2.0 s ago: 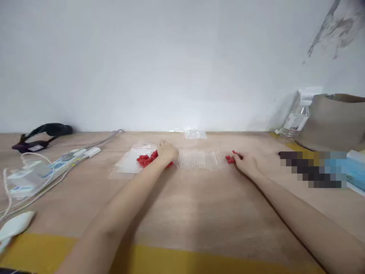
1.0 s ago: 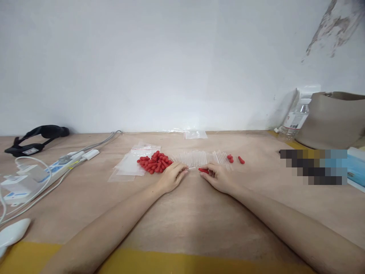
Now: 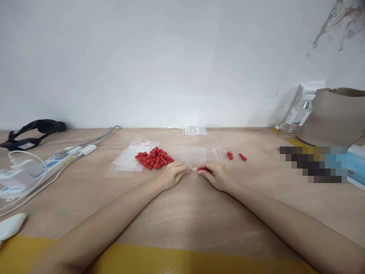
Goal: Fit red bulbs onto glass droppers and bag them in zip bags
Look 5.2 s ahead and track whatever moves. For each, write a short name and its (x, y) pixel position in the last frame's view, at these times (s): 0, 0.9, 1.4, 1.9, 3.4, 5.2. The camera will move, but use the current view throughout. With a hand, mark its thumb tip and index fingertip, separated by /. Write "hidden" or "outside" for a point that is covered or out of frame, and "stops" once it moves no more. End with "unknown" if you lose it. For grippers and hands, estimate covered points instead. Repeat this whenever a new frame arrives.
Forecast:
red rubber bulb: (202, 169) (204, 168) (203, 169) (204, 169) (207, 170) (233, 150)
glass dropper tube: (192, 169) (193, 169) (192, 170) (192, 170) (194, 169) (238, 162)
left hand: (188, 171)/(193, 170) (191, 172)/(194, 170) (189, 172)/(193, 169) (191, 170)/(193, 166) (189, 170)/(190, 169) (184, 163)/(182, 160)

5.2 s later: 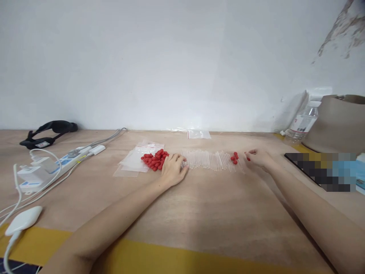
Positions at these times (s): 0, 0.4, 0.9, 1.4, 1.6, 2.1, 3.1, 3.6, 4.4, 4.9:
red rubber bulb: hidden (216, 163) (216, 163) (208, 171) (206, 172) (205, 172) (208, 173) (207, 175) (241, 140) (240, 152)
glass dropper tube: hidden hidden (188, 155) (191, 166) (195, 170) (196, 171) (196, 171) (197, 175) (225, 151) (243, 163)
left hand: (188, 165)/(187, 162) (192, 155)/(185, 154) (190, 152)/(187, 154) (188, 169)/(193, 167) (190, 172)/(195, 169) (191, 172)/(198, 170) (192, 173)/(194, 169) (195, 176)/(197, 175) (190, 169)/(192, 159) (193, 170)/(195, 166)

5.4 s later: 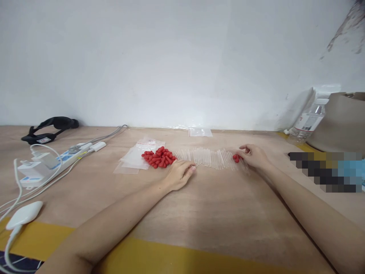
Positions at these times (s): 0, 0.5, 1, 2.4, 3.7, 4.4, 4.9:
red rubber bulb: (236, 158) (237, 158) (236, 158) (207, 170) (207, 175) (210, 173) (210, 172)
glass dropper tube: hidden hidden (188, 156) (195, 168) (198, 174) stops
left hand: (194, 169)/(196, 166) (190, 157)/(186, 156) (190, 152)/(185, 152) (190, 169)/(194, 167) (194, 175)/(200, 173) (194, 173)/(196, 172) (195, 174)/(196, 172)
right hand: (238, 152)/(240, 149) (234, 154)/(234, 156) (234, 152)/(235, 158) (205, 173)/(203, 171) (204, 178)/(204, 178) (207, 175)/(206, 176) (205, 174)/(205, 175)

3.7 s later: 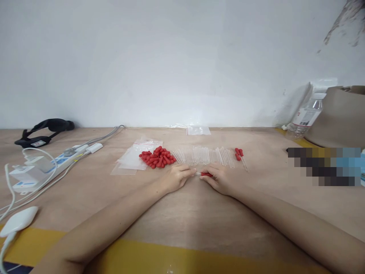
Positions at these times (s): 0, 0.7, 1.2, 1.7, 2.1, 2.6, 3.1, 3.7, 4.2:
red rubber bulb: (206, 174) (209, 172) (208, 171) (226, 140) (250, 140) (243, 147) hidden hidden hidden
glass dropper tube: (196, 174) (197, 172) (197, 171) (208, 150) (249, 154) (247, 158) hidden hidden hidden
red rubber bulb: (238, 158) (238, 158) (238, 158) (238, 158) (238, 158) (238, 158) (238, 158) (233, 152) (210, 163)
left hand: (193, 174)/(198, 172) (192, 173)/(194, 171) (193, 173)/(195, 172) (194, 170)/(196, 160) (195, 171)/(197, 166) (195, 171)/(197, 168) (192, 168)/(192, 166) (182, 158)/(179, 155) (185, 150)/(178, 148)
right hand: (203, 177)/(202, 177) (205, 174)/(205, 175) (204, 173)/(203, 174) (224, 139)/(222, 136) (245, 142)/(248, 141) (240, 149)/(240, 145) (236, 157)/(239, 154) (232, 147)/(230, 150) (209, 166)/(209, 168)

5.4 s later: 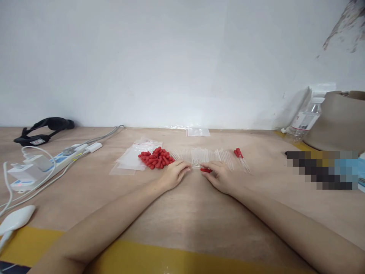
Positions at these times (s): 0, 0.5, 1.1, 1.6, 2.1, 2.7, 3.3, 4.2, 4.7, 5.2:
red rubber bulb: (206, 170) (206, 171) (206, 175) (205, 176) (218, 153) (246, 149) (245, 150) hidden hidden hidden
glass dropper tube: (194, 167) (196, 171) (197, 175) (197, 175) (201, 160) (248, 163) (248, 164) hidden hidden hidden
red rubber bulb: hidden hidden hidden hidden hidden hidden hidden (160, 148) (184, 154) (190, 165)
glass dropper tube: hidden hidden hidden hidden hidden hidden hidden (230, 159) (212, 156) (201, 167)
left hand: (190, 169)/(192, 168) (191, 172)/(195, 171) (193, 176)/(196, 176) (195, 176)/(198, 176) (194, 172)/(196, 160) (194, 173)/(196, 160) (190, 169)/(188, 158) (166, 148)/(163, 151) (181, 155)/(183, 153) (192, 168)/(189, 166)
right hand: (205, 172)/(200, 167) (204, 172)/(201, 172) (203, 178)/(202, 178) (201, 178)/(200, 178) (212, 154)/(213, 149) (241, 150)/(243, 149) (238, 151)/(240, 152) (231, 157)/(235, 164) (215, 155)/(215, 156) (209, 172)/(205, 172)

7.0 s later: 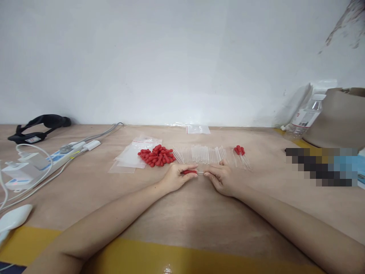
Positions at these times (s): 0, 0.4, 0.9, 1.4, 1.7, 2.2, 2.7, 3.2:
red rubber bulb: (190, 172) (191, 174) (191, 171) (233, 146) (234, 149) stops
glass dropper tube: (202, 173) (202, 176) (202, 172) (236, 158) (238, 160) stops
red rubber bulb: hidden hidden hidden hidden hidden hidden (155, 145) (169, 141)
glass dropper tube: hidden hidden hidden hidden hidden hidden (217, 154) (206, 160)
left hand: (197, 176)/(199, 166) (198, 179)/(200, 169) (198, 176)/(200, 162) (194, 174)/(197, 167) (194, 174)/(197, 170) (186, 161)/(182, 165) (161, 145)/(159, 146) (173, 144)/(172, 136)
right hand: (207, 173)/(205, 177) (204, 175)/(204, 181) (203, 172)/(202, 179) (239, 150)/(241, 156) (235, 153)/(238, 156) (233, 156)/(236, 160) (220, 158)/(220, 158) (212, 164)/(209, 165)

